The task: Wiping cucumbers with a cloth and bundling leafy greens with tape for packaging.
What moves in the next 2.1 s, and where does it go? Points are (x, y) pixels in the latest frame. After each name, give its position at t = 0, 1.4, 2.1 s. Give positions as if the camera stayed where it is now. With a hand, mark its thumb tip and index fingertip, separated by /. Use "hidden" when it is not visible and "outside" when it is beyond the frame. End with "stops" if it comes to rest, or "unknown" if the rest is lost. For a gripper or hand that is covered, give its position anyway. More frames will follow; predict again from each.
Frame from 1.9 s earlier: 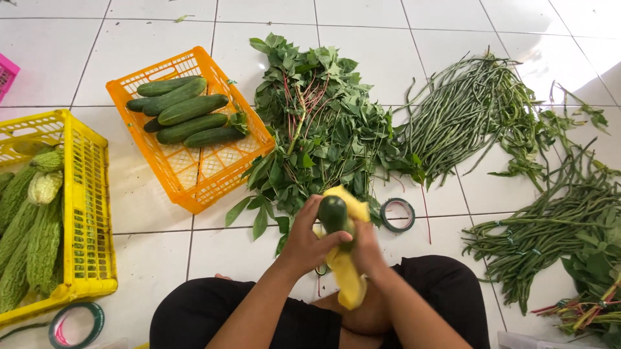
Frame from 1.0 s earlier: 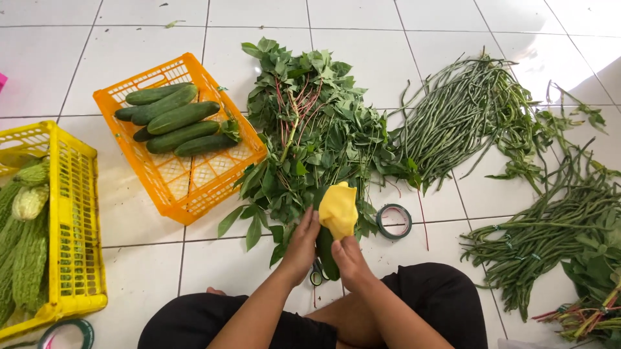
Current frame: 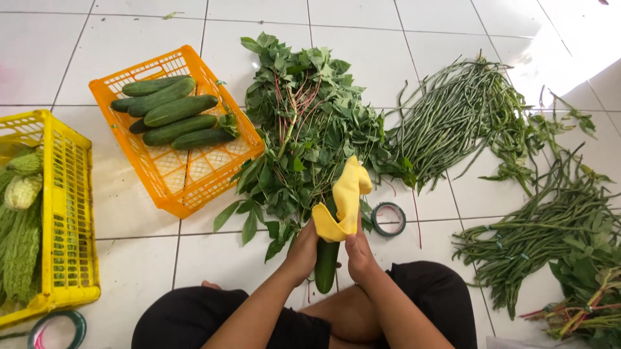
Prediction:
dark green cucumber: (328, 247) (328, 259) (270, 212)
yellow cloth: (345, 201) (359, 230) (291, 252)
left hand: (324, 216)/(332, 203) (331, 217)/(349, 239) (238, 201)/(270, 190)
right hand: (354, 234)/(352, 200) (362, 198)/(353, 208) (298, 256)/(293, 229)

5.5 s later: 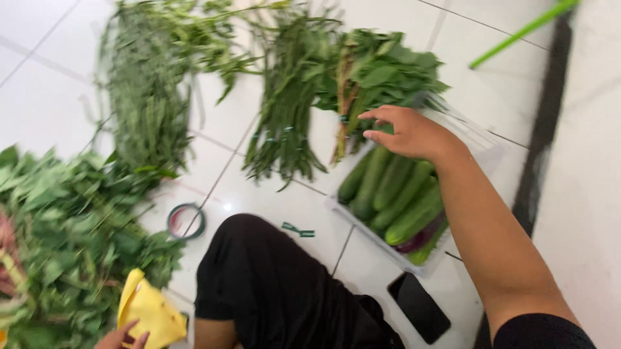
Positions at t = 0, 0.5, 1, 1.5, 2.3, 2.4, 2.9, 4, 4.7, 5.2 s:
yellow cloth: (147, 312) (132, 334) (118, 338) (96, 348) outside stops
leaf sprig with red stalk: (168, 190) (168, 190) (168, 190) (107, 218) (48, 279) outside outside stops
left hand: (141, 337)/(133, 323) outside outside outside/(91, 341) outside outside outside outside outside/(91, 348) outside/(90, 347)
right hand: (369, 135)/(361, 120) (117, 258)/(116, 246) (162, 210)/(173, 188) (81, 247)/(91, 242) (56, 323)/(62, 310) (58, 324)/(68, 311) outside/(106, 336) (152, 165)/(157, 154) (131, 160)/(145, 150) (131, 164)/(146, 149)

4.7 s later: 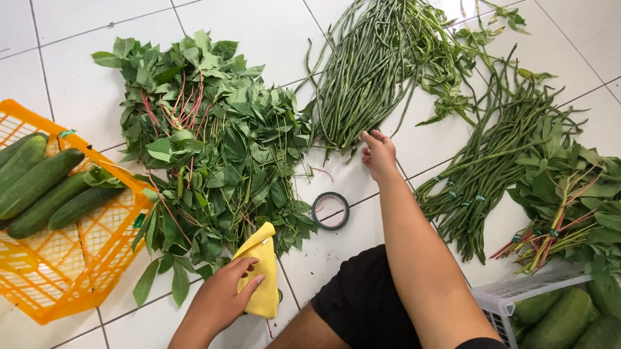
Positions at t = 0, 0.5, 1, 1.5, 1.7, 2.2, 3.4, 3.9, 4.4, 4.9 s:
small bunch of long beans: hidden hidden (359, 145) (228, 218) (218, 214) (243, 206) (236, 211) (259, 237) (229, 245) (269, 242)
left hand: (259, 280)/(256, 266) (259, 279)/(256, 264) (259, 277)/(256, 260) (245, 251)/(247, 236) (241, 249)/(248, 240) (231, 248)/(240, 245) (238, 246)/(243, 246) (250, 277)/(248, 270) (216, 287)/(222, 270) (243, 289)/(249, 269)
right hand: (366, 134)/(372, 132) (361, 136)/(372, 131) (356, 131)/(354, 127) (253, 274)/(245, 259) (255, 279)/(250, 261) (356, 138)/(359, 134) (267, 238)/(270, 225) (243, 309)/(249, 294) (259, 291)/(254, 273) (268, 246)/(264, 247)

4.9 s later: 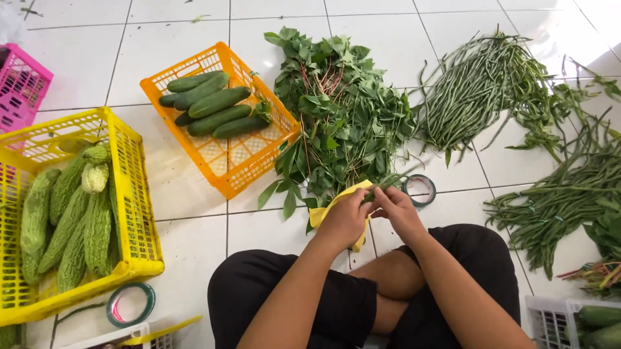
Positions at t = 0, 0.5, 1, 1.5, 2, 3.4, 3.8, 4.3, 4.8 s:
small bunch of long beans: (386, 183) (393, 177) (363, 169) (362, 167) (361, 171) (382, 171) (386, 157) (365, 166) (367, 163)
left hand: (367, 205)/(367, 197) (381, 210)/(381, 201) (357, 196)/(361, 209) (351, 200)/(352, 213) (350, 204)/(352, 215) (377, 203)/(370, 215) (370, 206)/(372, 208) (357, 197)/(355, 204) (358, 197)/(357, 205)
right hand: (379, 190)/(371, 193) (391, 176)/(382, 175) (436, 132)/(433, 134) (447, 140)/(451, 140) (447, 135)/(448, 138) (387, 165)/(361, 184) (373, 172)/(365, 160) (430, 136)/(428, 141) (436, 129)/(438, 131)

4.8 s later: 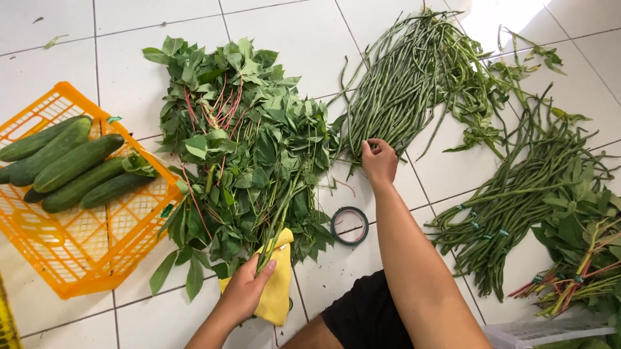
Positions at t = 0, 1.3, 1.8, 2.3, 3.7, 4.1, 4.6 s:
small bunch of long beans: (281, 213) (265, 229) (273, 217) (269, 208) (276, 208) (266, 215) (265, 215)
left hand: (272, 264)/(277, 268) (266, 251)/(265, 259) (271, 259)/(274, 273) (268, 263)/(271, 263) (270, 263)/(265, 259) (251, 245)/(262, 264) (267, 256)/(270, 260)
right hand: (365, 144)/(369, 144) (252, 316)/(258, 311) (263, 227)/(264, 235) (282, 221)/(282, 216) (331, 171)/(330, 176) (261, 282)/(267, 279) (255, 305)/(259, 303)

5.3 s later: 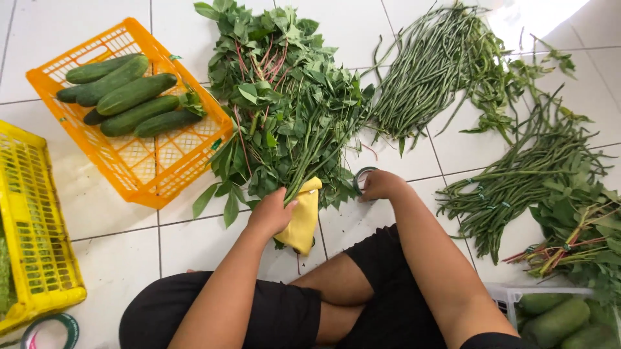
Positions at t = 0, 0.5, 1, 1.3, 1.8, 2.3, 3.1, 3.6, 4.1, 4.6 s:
green printed tape roll: (366, 181) (375, 172) (342, 164) (346, 170) (324, 167) (301, 173) (314, 168) (322, 169) (297, 172) (292, 172)
small bunch of long beans: (307, 161) (306, 166) (305, 162) (306, 139) stops
left hand: (296, 203)/(282, 193) (294, 200)/(284, 190) (296, 207)/(283, 196) (293, 179)/(288, 173) (324, 199)/(317, 181) (288, 180)/(290, 176) (311, 197)/(305, 191) (321, 208)/(313, 188) (317, 210)/(295, 169) (315, 199)/(287, 174)
right hand: (364, 200)/(367, 192) (385, 180)/(384, 171) (376, 153)/(361, 151) (379, 156)/(363, 155) (352, 152)/(330, 163) (334, 167)/(312, 154) (322, 199)/(328, 152) (322, 198)/(346, 147) (310, 215)/(333, 173) (319, 214)/(307, 186)

